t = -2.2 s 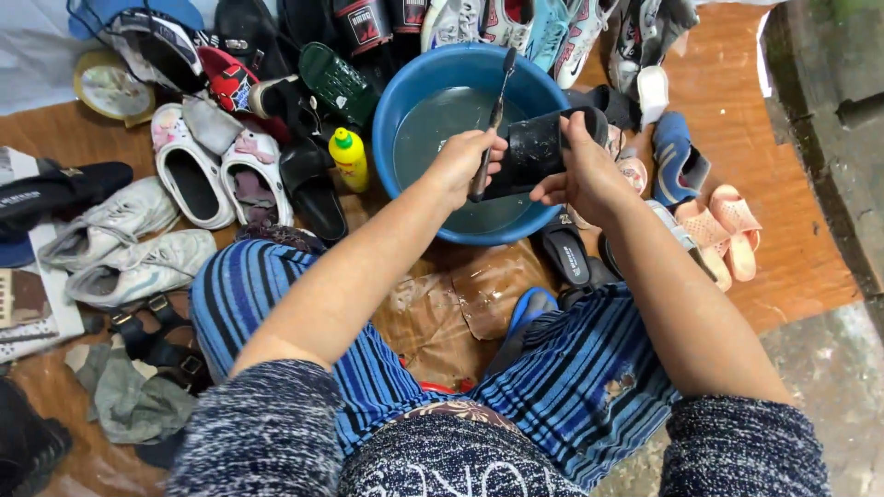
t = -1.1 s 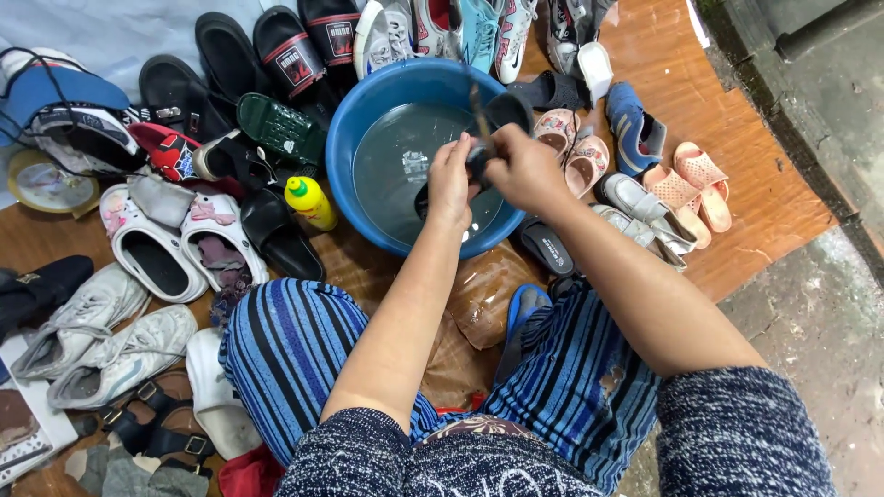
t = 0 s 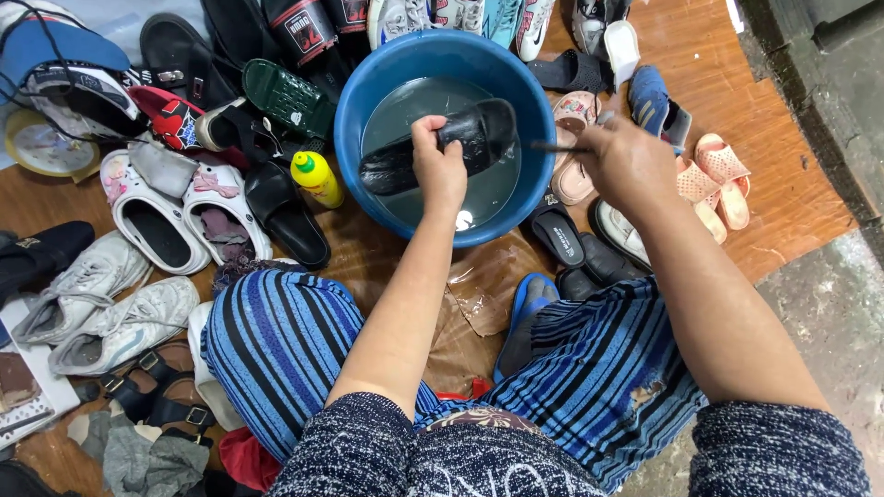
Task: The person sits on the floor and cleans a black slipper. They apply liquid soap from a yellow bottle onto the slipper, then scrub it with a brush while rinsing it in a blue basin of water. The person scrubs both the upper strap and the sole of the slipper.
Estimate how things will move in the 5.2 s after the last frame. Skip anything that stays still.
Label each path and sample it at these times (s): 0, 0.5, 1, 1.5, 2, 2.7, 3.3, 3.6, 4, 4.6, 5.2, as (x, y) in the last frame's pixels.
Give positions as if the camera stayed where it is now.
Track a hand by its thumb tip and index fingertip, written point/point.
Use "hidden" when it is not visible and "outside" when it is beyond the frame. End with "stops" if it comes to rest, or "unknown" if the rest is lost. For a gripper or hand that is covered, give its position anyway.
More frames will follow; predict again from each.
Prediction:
black slide slipper: (439, 146) (440, 157) (446, 163) (446, 160) (445, 156) (434, 152) (420, 146) (427, 147) (443, 151) stops
dark toothbrush-style scrub brush: (564, 148) (554, 135) (552, 143) (571, 137) (558, 139) (565, 153) (517, 167) (529, 172) (543, 126) (565, 130) (594, 120)
left hand: (457, 143)/(444, 121) (463, 150)/(459, 126) (458, 160)/(458, 133) (451, 161)/(455, 131) (446, 161)/(445, 130) (435, 154)/(423, 129) (425, 151)/(395, 132) (433, 156)/(402, 131) (451, 166)/(434, 130) (449, 167)/(437, 129) (443, 166)/(434, 125)
right hand: (583, 154)/(586, 149) (581, 133)/(585, 144) (568, 148)/(576, 141) (595, 135)/(593, 128) (569, 136)/(560, 134) (589, 161)/(591, 148) (524, 168)/(523, 170) (548, 173)/(542, 172) (562, 130)/(558, 126) (587, 128)/(580, 122) (620, 121)/(615, 113)

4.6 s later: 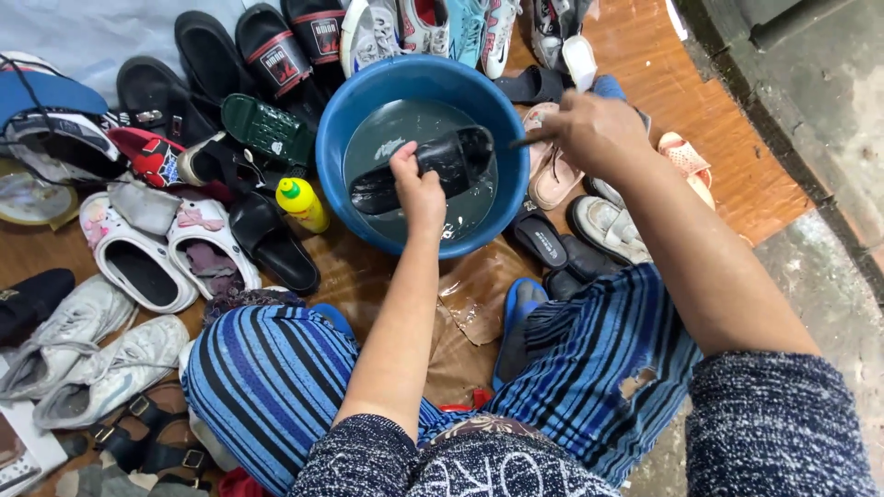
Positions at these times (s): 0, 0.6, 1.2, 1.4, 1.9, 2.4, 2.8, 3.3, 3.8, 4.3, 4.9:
black slide slipper: (425, 170) (422, 168) (435, 162) (441, 167) (432, 166) (422, 165) (420, 159) (426, 157) (438, 146) (444, 152) (425, 149)
dark toothbrush-style scrub brush: (536, 137) (562, 125) (526, 150) (511, 137) (528, 144) (529, 151) (539, 113) (532, 128) (515, 129) (500, 138) (495, 149)
left hand: (429, 181)/(415, 145) (423, 180)/(411, 142) (439, 180)/(429, 140) (435, 183)/(425, 146) (432, 180)/(418, 142) (427, 183)/(417, 144) (424, 181)/(413, 143) (430, 172)/(412, 147) (414, 165)/(394, 153) (415, 160)/(402, 154) (402, 158)/(393, 152)
right hand: (556, 133)/(549, 129) (587, 125)/(581, 118) (542, 144)/(535, 141) (519, 137)/(521, 136) (542, 137)/(537, 133) (545, 139)/(539, 137) (566, 122)/(563, 118) (558, 141)/(557, 131) (545, 158)/(535, 138) (525, 172)/(519, 146) (517, 180)/(518, 158)

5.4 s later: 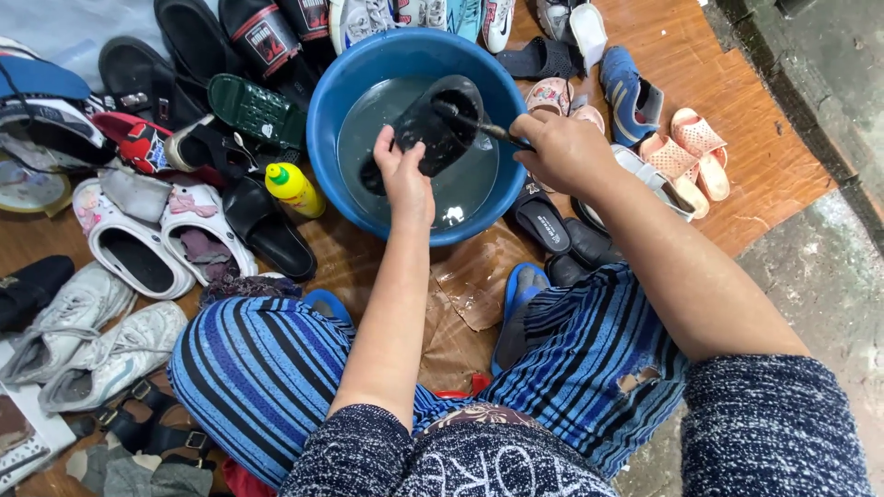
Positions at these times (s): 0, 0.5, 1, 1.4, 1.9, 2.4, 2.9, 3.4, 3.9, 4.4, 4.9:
black slide slipper: (425, 134) (407, 120) (406, 118) (410, 123) (436, 127) (438, 116) (438, 120) (438, 135) (443, 126) (424, 138) (439, 127)
dark toothbrush-style scrub brush: (500, 133) (493, 133) (482, 133) (489, 125) (496, 117) (489, 132) (495, 141) (512, 116) (509, 119) (484, 129) (480, 137)
left hand: (419, 146)/(386, 131) (431, 148)/(377, 112) (432, 150)/(380, 117) (425, 148)/(369, 117) (439, 160)/(379, 121) (430, 154)/(375, 126) (425, 148)/(373, 122) (421, 152)/(398, 128) (424, 141)/(419, 134) (390, 120)/(421, 115) (374, 115)/(420, 103)
right hand: (521, 155)/(521, 134) (508, 146)/(511, 139) (499, 153)/(503, 142) (506, 146)/(512, 136) (506, 139)/(512, 129) (504, 151)/(505, 135) (509, 154)/(507, 138) (537, 134)/(533, 117) (531, 139)/(525, 124) (510, 144)/(504, 128) (506, 148)/(500, 134)

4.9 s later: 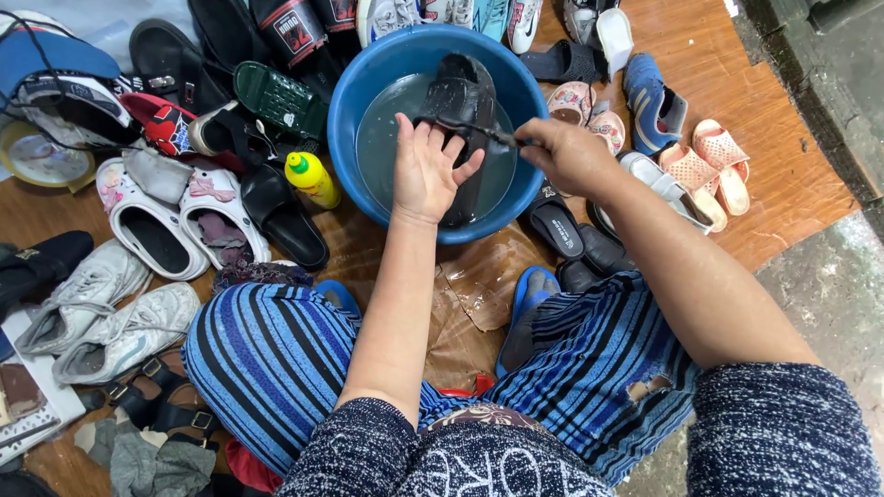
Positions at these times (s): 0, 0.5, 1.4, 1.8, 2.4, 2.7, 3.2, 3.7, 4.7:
black slide slipper: (460, 124) (465, 129) (470, 146) (473, 152) (467, 144) (476, 144) (470, 142) (439, 138) (446, 142)
dark toothbrush-style scrub brush: (500, 137) (529, 117) (517, 156) (543, 127) (541, 119) (551, 102) (544, 111) (529, 144) (534, 140)
left hand: (397, 110)/(442, 100) (393, 112)/(441, 101) (439, 146)/(432, 150) (441, 155)/(432, 157) (435, 152)/(430, 139) (441, 153)/(435, 135) (437, 150)/(433, 135) (454, 154)/(445, 144) (458, 160)/(454, 152)
right hand: (525, 149)/(520, 135) (544, 142)/(539, 124) (544, 167)/(537, 154) (558, 147)/(553, 132) (563, 139)/(559, 125) (572, 128)/(570, 115) (563, 139)/(561, 125) (556, 152)/(554, 140) (555, 140)/(550, 134)

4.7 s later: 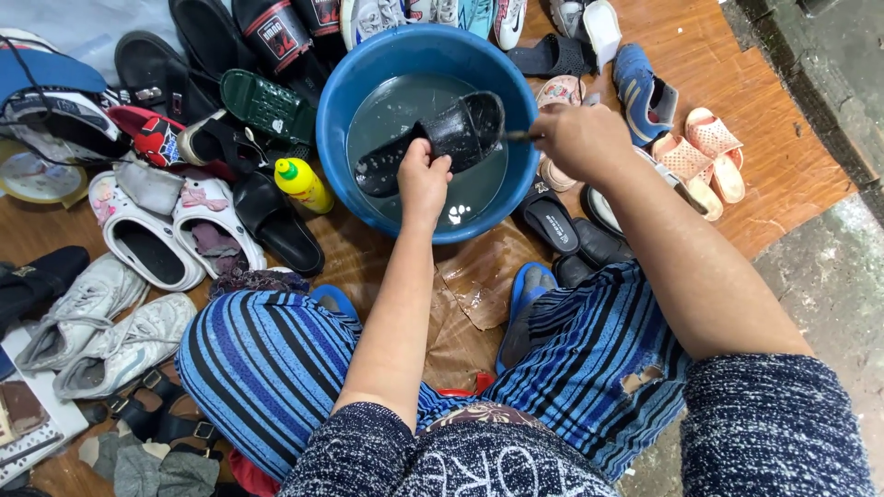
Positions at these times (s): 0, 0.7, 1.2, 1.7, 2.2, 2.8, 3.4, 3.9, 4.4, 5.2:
black slide slipper: (434, 141) (446, 124) (448, 119) (440, 128) (430, 134) stops
dark toothbrush-style scrub brush: (522, 135) (488, 154) (501, 120) (497, 134) (506, 130) (518, 94) (519, 93) (514, 108) (511, 106) (502, 119)
left hand: (446, 159)/(443, 151) (405, 112)/(430, 126) (399, 115)/(445, 114) (454, 129)/(456, 118) (490, 170)/(471, 151) (492, 175)/(475, 160) (489, 178)/(473, 160) (488, 176)/(472, 159) (489, 174)/(474, 150) (478, 177)/(470, 155)
right hand: (543, 135)/(538, 129) (513, 164)/(508, 152) (517, 140)/(512, 126) (517, 144)/(513, 133) (527, 137)/(519, 125) (532, 120)/(533, 105) (533, 122)/(533, 108) (526, 131)/(524, 118) (522, 130)/(519, 118) (520, 142)/(515, 128)

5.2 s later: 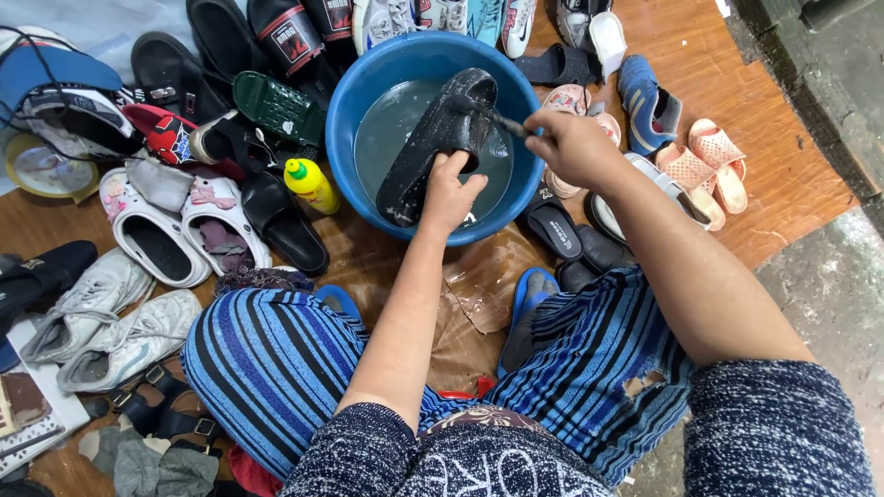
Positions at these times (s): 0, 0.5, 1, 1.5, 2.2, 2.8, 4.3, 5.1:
black slide slipper: (439, 141) (437, 137) (462, 128) (465, 123) (458, 139) (458, 138) (454, 147) (458, 141)
dark toothbrush-style scrub brush: (511, 126) (521, 115) (514, 136) (520, 138) (512, 155) (516, 158) (521, 153) (519, 133)
left hand: (485, 182)/(478, 160) (481, 176)/(474, 154) (479, 163)/(471, 129) (458, 155)/(457, 113) (431, 143)/(425, 155) (428, 149)/(420, 161) (424, 152)/(419, 163) (432, 152)/(425, 156)
right hand: (528, 148)/(523, 134) (535, 141)/(530, 127) (535, 149)/(530, 136) (542, 150)/(535, 140) (541, 168)/(533, 157) (544, 160)/(532, 149) (538, 152)/(525, 143) (548, 127)/(547, 125)

